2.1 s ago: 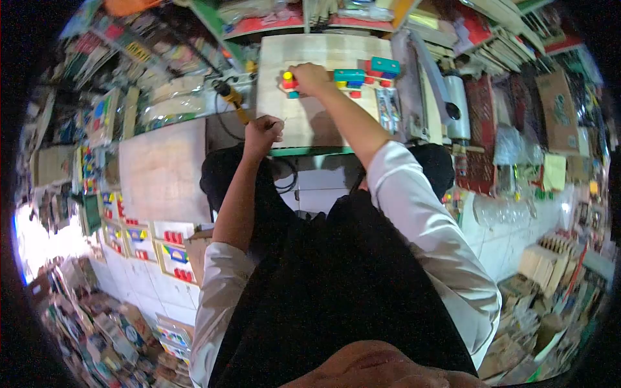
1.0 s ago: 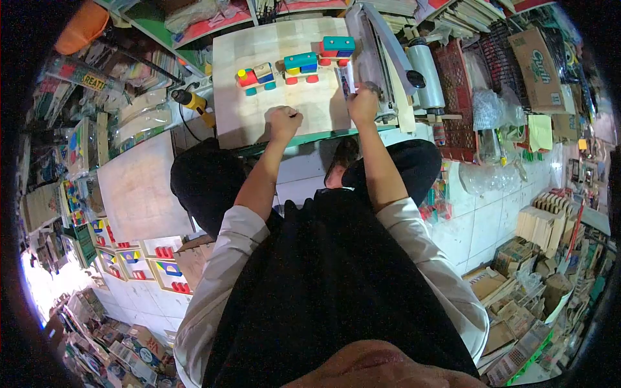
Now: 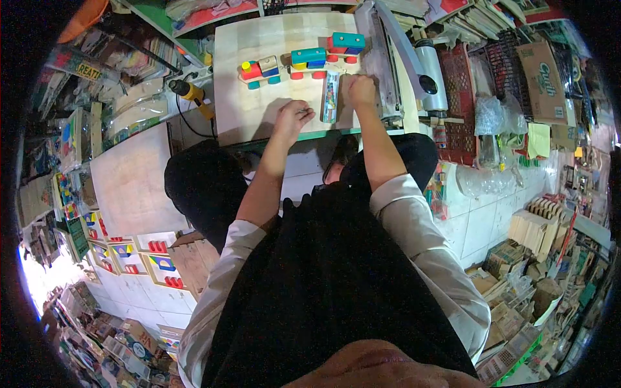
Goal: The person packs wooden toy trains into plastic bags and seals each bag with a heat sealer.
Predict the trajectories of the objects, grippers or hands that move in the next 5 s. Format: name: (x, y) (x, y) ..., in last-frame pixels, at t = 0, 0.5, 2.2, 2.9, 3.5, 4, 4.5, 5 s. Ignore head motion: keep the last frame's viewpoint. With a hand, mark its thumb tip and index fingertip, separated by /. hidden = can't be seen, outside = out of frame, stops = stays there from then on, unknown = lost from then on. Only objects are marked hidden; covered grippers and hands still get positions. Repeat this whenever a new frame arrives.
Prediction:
left hand: (300, 103)/(304, 104) (310, 86)/(321, 91) (316, 100)/(319, 99) (307, 115)/(318, 116) (297, 129)/(302, 129) (294, 117)/(304, 117) (296, 129)/(291, 114) (155, 258)/(144, 263)
right hand: (352, 80)/(353, 81) (341, 85)/(344, 83) (348, 76)/(354, 76) (349, 86)/(350, 80) (339, 103)/(341, 97) (352, 105)/(353, 105) (292, 118)/(290, 117) (299, 86)/(298, 93)

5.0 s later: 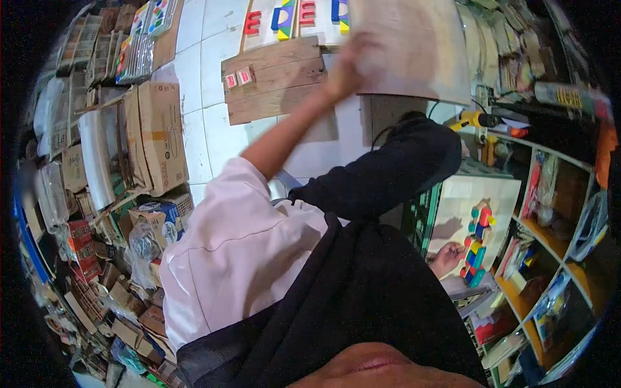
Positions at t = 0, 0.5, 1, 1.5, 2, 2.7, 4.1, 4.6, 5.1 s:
small cardboard box with red label: (244, 76) (308, 62) (393, 59) (400, 58) (400, 56) (401, 71) (402, 70) (411, 47) (411, 72)
handful of small metal screws: hidden hidden (490, 179) (439, 75) (413, 77) hidden hidden hidden hidden
left hand: (377, 78)/(375, 56) (249, 80)/(248, 68) (387, 67)/(388, 52) (397, 69)/(399, 49) (403, 64)/(388, 52) (386, 52)/(385, 60) (390, 84)/(395, 63) (391, 46)/(399, 41) (392, 56)/(408, 52)
right hand: (465, 252)/(461, 251) (468, 262)/(461, 259) (498, 173)/(493, 172) (434, 64)/(432, 63) (411, 64)/(408, 66) (413, 72)/(414, 70) (402, 71)/(408, 65) (403, 58)/(414, 45) (399, 83)/(430, 55)

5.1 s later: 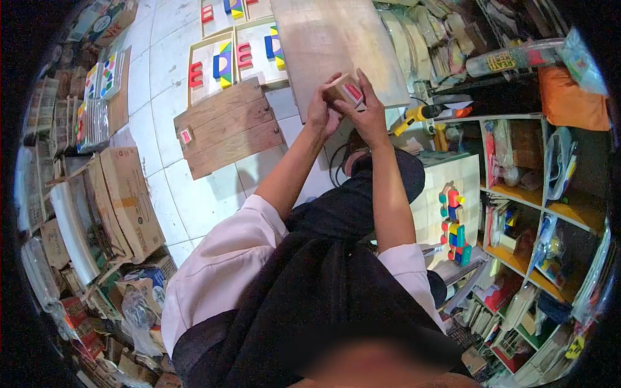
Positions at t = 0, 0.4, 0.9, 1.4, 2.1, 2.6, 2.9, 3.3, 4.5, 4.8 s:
small cardboard box with red label: (345, 91) (341, 114) (356, 109) (357, 109) (394, 116) (375, 127) (365, 133) hidden (259, 132) hidden
small cardboard box with red label: (185, 136) (185, 136) (198, 129) (212, 121) (393, 108) hidden hidden hidden hidden (297, 160)
left hand: (326, 82)/(340, 73) (311, 103)/(323, 101) (201, 120)/(202, 120) (219, 119)/(215, 117) (391, 106)/(393, 103) (382, 126)/(387, 125) (362, 120)/(374, 123) (370, 139)/(369, 131) (269, 136)/(270, 132) (346, 152)/(340, 132)
right hand: (337, 105)/(359, 71) (330, 125)/(344, 96) (339, 119)/(350, 100) (350, 100)/(356, 93) (403, 115)/(402, 105) (363, 141)/(397, 112) (356, 149)/(368, 122) (359, 145)/(370, 129) (384, 233)/(375, 234) (425, 271)/(425, 271)

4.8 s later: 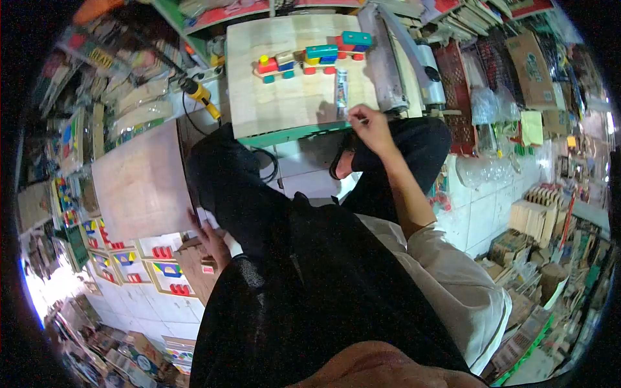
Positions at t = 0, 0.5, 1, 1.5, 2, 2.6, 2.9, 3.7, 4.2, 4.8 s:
black roll end cap: hidden (451, 109) (447, 109) (443, 109) (440, 108) (445, 107) (446, 102) (441, 102) (438, 104) (442, 100)
left hand: (199, 225)/(188, 223) (225, 165)/(207, 153) (193, 186)/(184, 181) (315, 56)/(309, 46) (444, 45)/(440, 39) (429, 41)/(418, 46) (424, 39)/(420, 45) (423, 37)/(420, 41) (425, 68)/(428, 73) (430, 67)/(431, 73)
right hand: (350, 120)/(352, 119) (442, 123)/(443, 123) (449, 100)/(449, 98) (438, 95)/(446, 106) (436, 106)/(441, 108) (439, 104)/(446, 106) (440, 101)/(446, 104) (440, 103)/(442, 106) (437, 104)/(440, 107) (440, 98)/(445, 102)

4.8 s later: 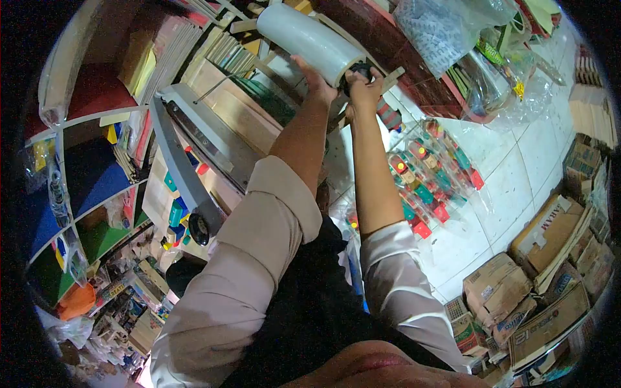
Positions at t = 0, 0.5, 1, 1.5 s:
left hand: (289, 57)/(316, 44) (293, 57)/(318, 50) (301, 58)/(328, 60) (302, 56)/(329, 60)
right hand: (351, 76)/(368, 69) (354, 74)/(364, 65) (378, 102)/(386, 106) (372, 102)/(383, 99)

